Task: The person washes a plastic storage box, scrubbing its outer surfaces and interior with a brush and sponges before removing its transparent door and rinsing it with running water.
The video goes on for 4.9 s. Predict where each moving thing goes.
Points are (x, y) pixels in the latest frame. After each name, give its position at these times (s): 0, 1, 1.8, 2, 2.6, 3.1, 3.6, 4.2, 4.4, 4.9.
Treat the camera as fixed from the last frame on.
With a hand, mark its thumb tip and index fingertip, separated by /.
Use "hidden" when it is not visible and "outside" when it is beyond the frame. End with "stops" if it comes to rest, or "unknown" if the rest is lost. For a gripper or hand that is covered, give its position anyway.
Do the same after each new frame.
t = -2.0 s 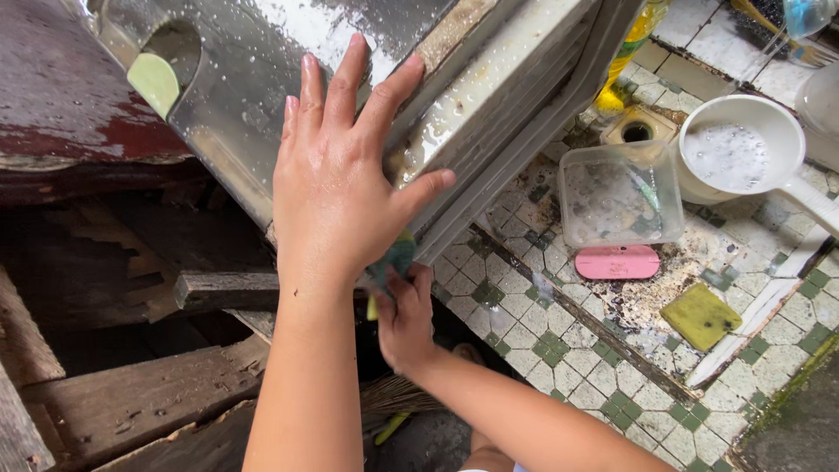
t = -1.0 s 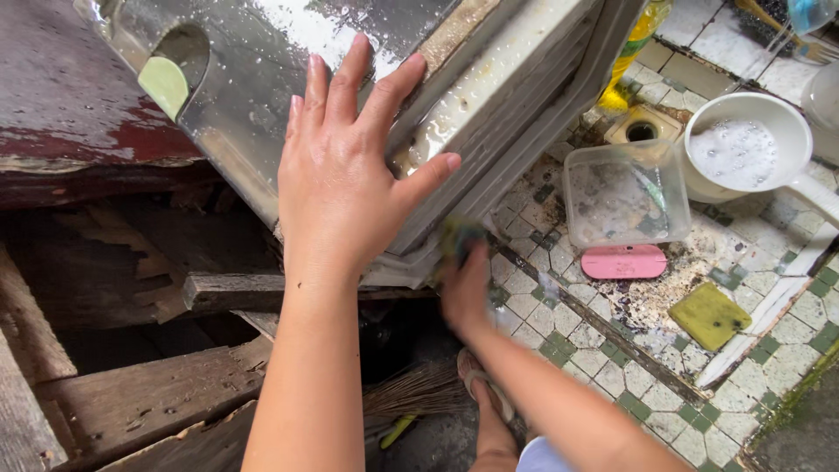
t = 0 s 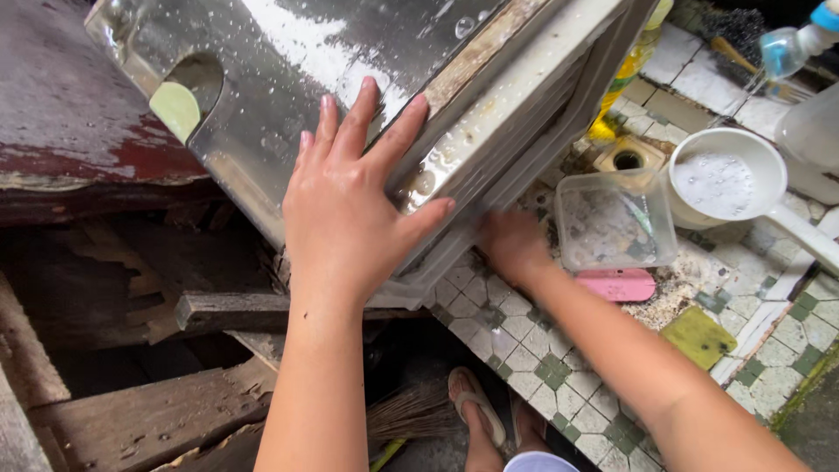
plastic storage box with transparent door: (374, 98) (353, 85) (347, 96) (342, 108) (339, 110) (223, 141) (244, 49) (371, 35) (372, 24) (395, 5)
yellow and blue-green sponge: (432, 274) (451, 263) (424, 294) (375, 323) (396, 317) (450, 169) (572, 33) (604, 148) (677, 171) (698, 180)
left hand: (445, 208)/(420, 101) (427, 201)/(405, 104) (433, 199)/(405, 95) (439, 198)/(403, 96) (298, 226)/(312, 178) (201, 252)/(249, 223) (256, 229)/(262, 213) (537, 204)/(516, 130) (575, 210)/(581, 151) (561, 190)/(563, 161)
right hand: (484, 237)/(481, 225) (449, 281)/(464, 260) (416, 304)/(415, 298) (373, 344)/(364, 346) (399, 353)/(400, 306) (426, 224)/(434, 152) (530, 105)/(543, 64) (618, 177)/(607, 134) (713, 171)/(685, 151) (699, 199)/(732, 169)

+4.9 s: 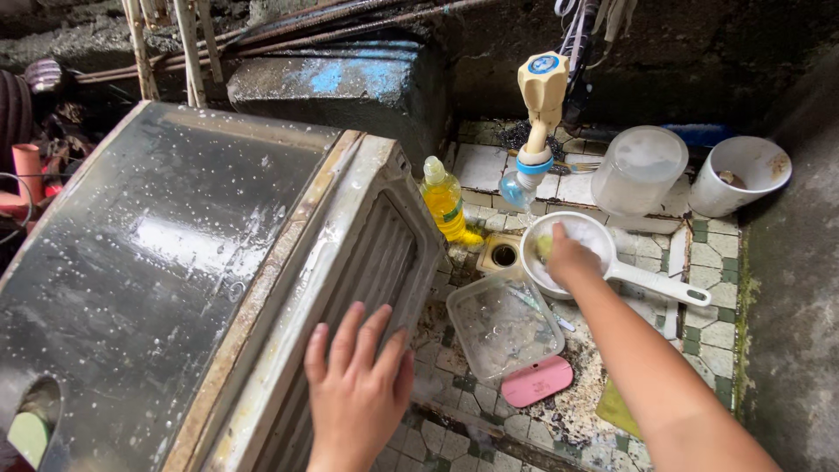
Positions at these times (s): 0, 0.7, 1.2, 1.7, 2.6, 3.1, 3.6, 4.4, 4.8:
plastic storage box with transparent door: (216, 295) (190, 288) (175, 278) (190, 272) (200, 273) (189, 283) (187, 281) (207, 285) (202, 288)
yellow and blue-green sponge: (545, 246) (376, 175) (410, 140) (430, 216) (394, 217) (411, 273) (401, 256) (378, 219) (372, 230)
left hand: (404, 354)/(396, 331) (314, 293)/(285, 199) (313, 301)/(292, 202) (310, 311)/(289, 209) (304, 305)/(289, 215) (297, 307)/(285, 218) (303, 303)/(286, 214) (302, 316)/(280, 224) (296, 320)/(279, 226)
right hand: (554, 261)/(563, 230) (365, 191)/(380, 159) (402, 165)/(407, 144) (408, 244)/(408, 218) (384, 249)/(391, 212) (411, 279)/(411, 275) (380, 236)/(365, 211) (371, 241)/(390, 208) (372, 249)/(382, 218)

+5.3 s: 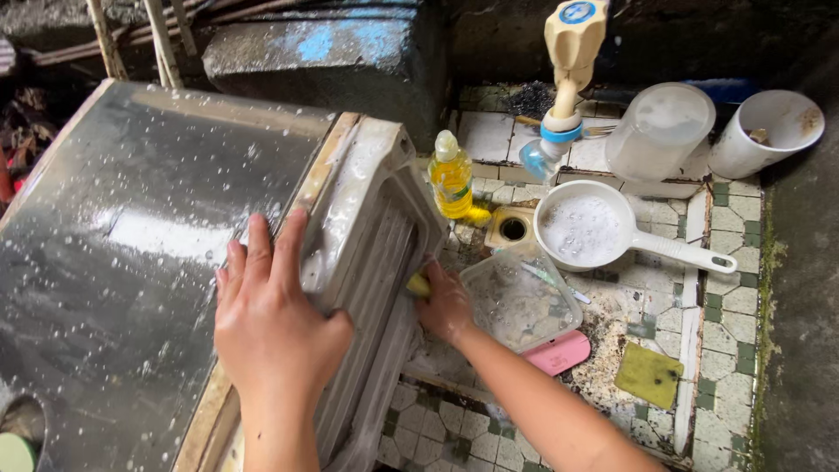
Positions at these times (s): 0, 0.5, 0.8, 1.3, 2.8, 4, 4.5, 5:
plastic storage box with transparent door: (210, 282) (197, 342) (213, 333) (202, 384) (135, 418) outside (157, 306) (84, 395)
yellow and blue-green sponge: (418, 283) (409, 267) (372, 420) (395, 427) (476, 151) (273, 399) outside (332, 236)
left hand: (319, 310)/(294, 207) (317, 354)/(294, 259) outside/(193, 411) (281, 465)/(202, 428) outside outside outside outside
right hand: (422, 302)/(425, 261) (411, 293)/(406, 264) (395, 413)/(388, 382) (409, 438)/(387, 407) (454, 156)/(473, 106) (274, 427)/(286, 397) outside (354, 275)/(365, 262)

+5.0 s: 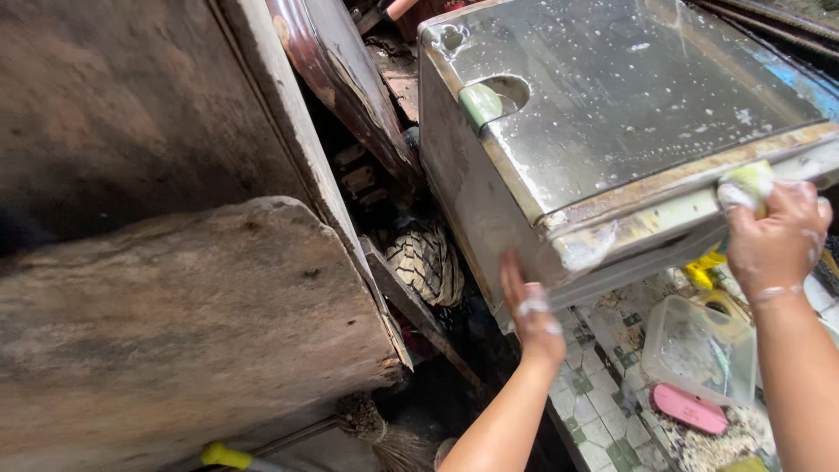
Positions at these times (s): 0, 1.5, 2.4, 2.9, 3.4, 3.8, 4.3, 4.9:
plastic storage box with transparent door: (616, 138) (643, 182) (675, 154) (681, 134) (746, 151) (751, 158) (745, 151) (715, 141)
yellow and blue-green sponge: (747, 189) outside outside (736, 277) (651, 310) (644, 298) (794, 362) (738, 252)
left hand: (528, 283)/(508, 258) (607, 254)/(634, 207) (553, 221)/(590, 176) (703, 269)/(709, 217) (729, 251)/(708, 228) (718, 255)/(690, 222) (711, 244)/(689, 219) (703, 248)/(679, 226)
right hand: (726, 219)/(738, 219) (824, 208)/outside (824, 294)/outside (735, 284)/(751, 271) (631, 325)/(640, 313) (635, 305)/(641, 289) (763, 364)/(786, 366) (729, 266)/(731, 254)

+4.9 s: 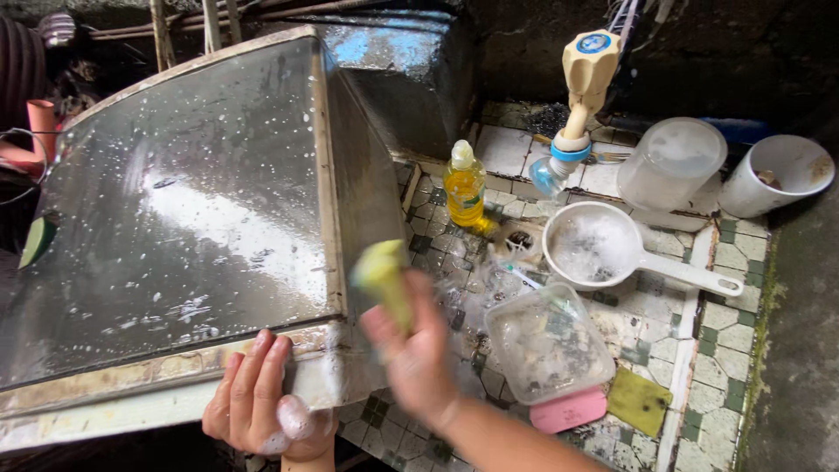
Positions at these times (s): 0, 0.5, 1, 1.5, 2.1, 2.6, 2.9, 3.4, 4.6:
plastic storage box with transparent door: (203, 236) (172, 247) (231, 228) (217, 245) (163, 283) (186, 309) (172, 333) (150, 352) (124, 352)
yellow and blue-green sponge: (384, 279) (393, 312) (403, 280) (414, 326) (405, 304) (417, 363) (372, 349) (212, 413) (308, 375)
left hand: (281, 397)/(281, 339) (270, 407)/(272, 343) (278, 397)/(270, 339) (294, 402)/(279, 332) (64, 454)/(27, 433) outside outside outside outside
right hand: (379, 313)/(385, 281) (388, 324)/(384, 311) (396, 287)/(404, 274) (408, 334)/(407, 318) (399, 341)/(399, 321) (379, 372)/(397, 340) (343, 375)/(353, 348) (244, 413)/(226, 406) (317, 382)/(317, 374)

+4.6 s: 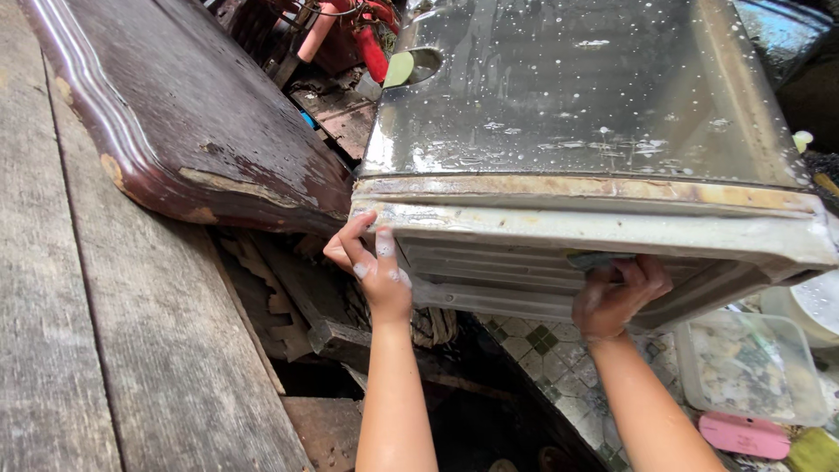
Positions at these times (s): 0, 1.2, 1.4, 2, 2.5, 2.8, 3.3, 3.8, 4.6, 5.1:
plastic storage box with transparent door: (583, 151) (577, 150) (585, 148) (556, 140) (563, 151) (562, 160) (560, 166) (571, 161) (523, 171) (530, 161)
yellow and blue-green sponge: (599, 262) hidden hidden (629, 290) (414, 280) (473, 280) (420, 289) (532, 296) (631, 337) (701, 332)
left hand: (384, 228)/(372, 219) (377, 228)/(369, 216) (381, 228)/(372, 217) (357, 260)/(358, 244) (376, 274)/(382, 257) (379, 296)/(388, 281) (385, 295)/(386, 282) (424, 305)/(434, 290) (588, 340)/(571, 298) (668, 347)/(649, 295)
right hand: (594, 273)/(622, 261) (411, 272)/(399, 241) (434, 271)/(429, 243) (607, 312)/(633, 291) (438, 305)/(432, 280) (477, 308)/(465, 284) (442, 306)/(432, 286) (537, 322)/(535, 295) (639, 370)/(639, 332) (697, 347)/(707, 318)

